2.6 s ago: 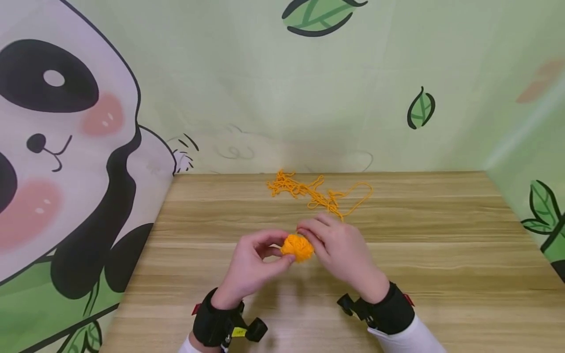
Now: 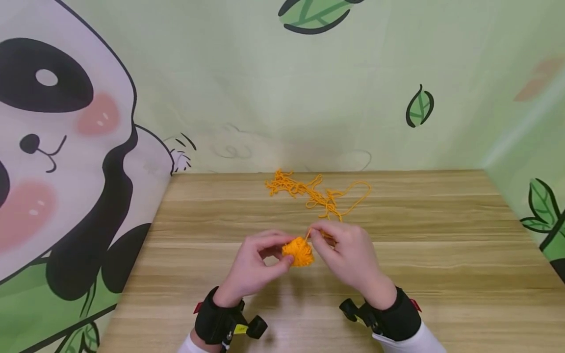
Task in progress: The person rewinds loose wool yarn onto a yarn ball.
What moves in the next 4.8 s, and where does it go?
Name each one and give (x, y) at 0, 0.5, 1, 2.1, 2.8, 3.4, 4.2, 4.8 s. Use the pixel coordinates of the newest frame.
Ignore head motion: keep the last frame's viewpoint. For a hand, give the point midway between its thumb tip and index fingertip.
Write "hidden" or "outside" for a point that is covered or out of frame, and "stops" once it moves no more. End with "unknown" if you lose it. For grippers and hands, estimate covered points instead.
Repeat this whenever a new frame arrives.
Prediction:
orange yarn ball: (298, 252) (298, 254) (283, 235) (293, 242) (303, 260) (303, 260) (279, 233) (289, 244)
left hand: (293, 245) (290, 246) (277, 231) (287, 240) (294, 255) (292, 253) (272, 230) (282, 240)
right hand: (304, 230) (296, 233) (287, 247) (296, 246) (299, 234) (296, 236) (293, 264) (298, 249)

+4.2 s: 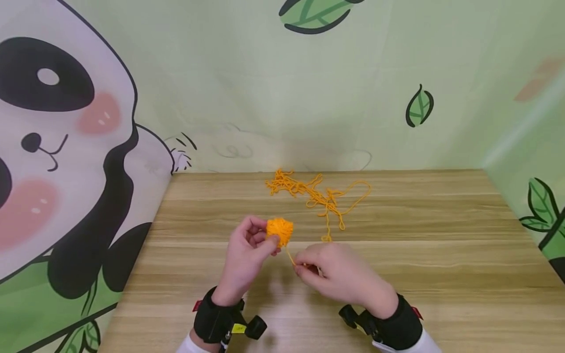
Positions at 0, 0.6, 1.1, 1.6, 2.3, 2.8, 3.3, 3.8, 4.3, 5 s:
orange yarn ball: (280, 231) (290, 243) (296, 255) (298, 262) (296, 251) (281, 228) (294, 241) (304, 257) (305, 259) (283, 237)
left hand: (273, 229) (283, 239) (287, 249) (289, 254) (285, 246) (273, 227) (289, 239) (295, 254) (293, 256) (274, 234)
right hand: (294, 263) (298, 247) (299, 236) (296, 236) (294, 246) (287, 267) (294, 244) (299, 236) (297, 240) (290, 260)

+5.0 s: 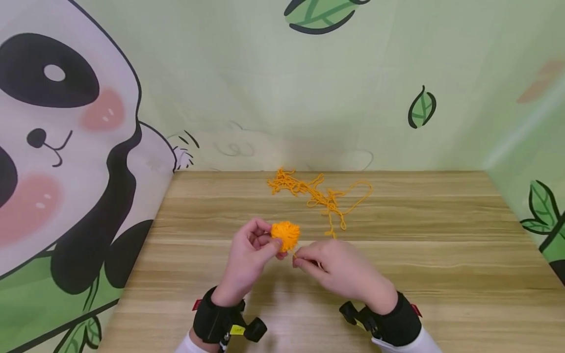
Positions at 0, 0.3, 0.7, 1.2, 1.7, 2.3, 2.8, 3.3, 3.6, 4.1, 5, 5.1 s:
orange yarn ball: (285, 235) (283, 236) (291, 244) (295, 256) (297, 262) (288, 243) (280, 230) (286, 238) (289, 244) (298, 259) (293, 245) (290, 239)
left hand: (276, 233) (274, 233) (282, 241) (286, 250) (286, 255) (277, 240) (272, 227) (278, 234) (283, 241) (289, 253) (282, 242) (280, 237)
right hand: (292, 259) (298, 261) (297, 251) (299, 243) (295, 241) (287, 253) (291, 258) (295, 250) (298, 240) (299, 235) (295, 252) (293, 261)

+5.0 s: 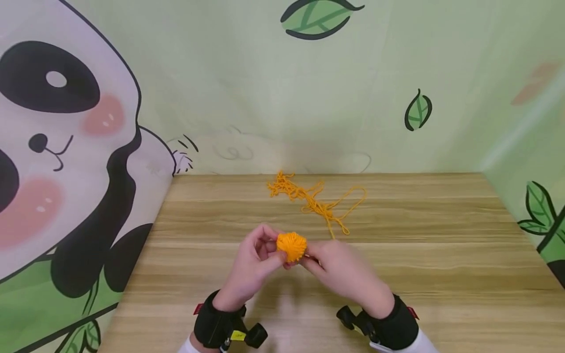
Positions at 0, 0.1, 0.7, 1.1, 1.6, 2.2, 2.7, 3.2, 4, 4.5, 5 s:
orange yarn ball: (291, 247) (288, 241) (286, 239) (294, 249) (303, 261) (296, 253) (276, 231) (284, 245) (294, 262) (286, 241) (282, 235)
loose orange yarn: (313, 201) (313, 203) (312, 205) (312, 205) (312, 205) (312, 204) (312, 207) (308, 211) (307, 211) (306, 214) (305, 217)
left hand: (280, 244) (278, 239) (279, 236) (289, 247) (294, 259) (284, 248) (267, 229) (276, 240) (285, 255) (276, 239) (274, 234)
right hand: (293, 254) (292, 263) (293, 269) (294, 252) (299, 240) (299, 238) (294, 261) (294, 250) (295, 243) (288, 254) (290, 263)

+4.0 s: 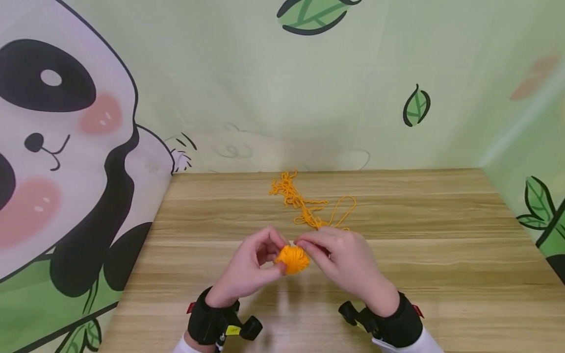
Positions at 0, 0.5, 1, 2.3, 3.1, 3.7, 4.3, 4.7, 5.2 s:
orange yarn ball: (292, 259) (284, 239) (281, 232) (299, 256) (274, 224) (285, 236) (295, 256) (290, 249) (273, 229)
left hand: (283, 253) (275, 236) (272, 232) (300, 247) (270, 221) (283, 234) (287, 254) (282, 247) (267, 230)
right hand: (294, 240) (287, 252) (289, 260) (292, 237) (287, 247) (291, 245) (295, 235) (294, 234) (284, 257)

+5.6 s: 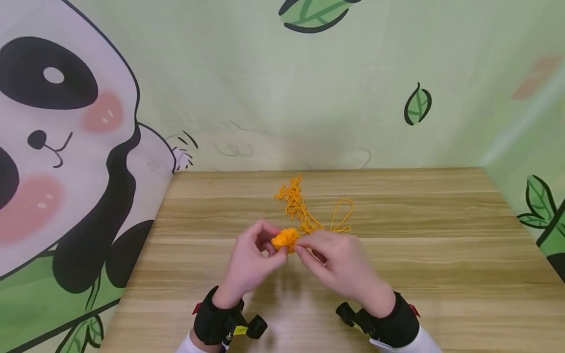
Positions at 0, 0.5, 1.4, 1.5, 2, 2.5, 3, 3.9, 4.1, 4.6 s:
orange yarn ball: (286, 239) (298, 258) (280, 229) (282, 232) (297, 251) (304, 261) (285, 235) (296, 248) (302, 254) (299, 248)
left hand: (282, 239) (290, 255) (274, 230) (277, 232) (291, 251) (294, 259) (278, 236) (291, 247) (295, 253) (288, 248)
right hand: (291, 246) (296, 237) (290, 261) (293, 260) (298, 238) (299, 237) (291, 252) (297, 239) stops

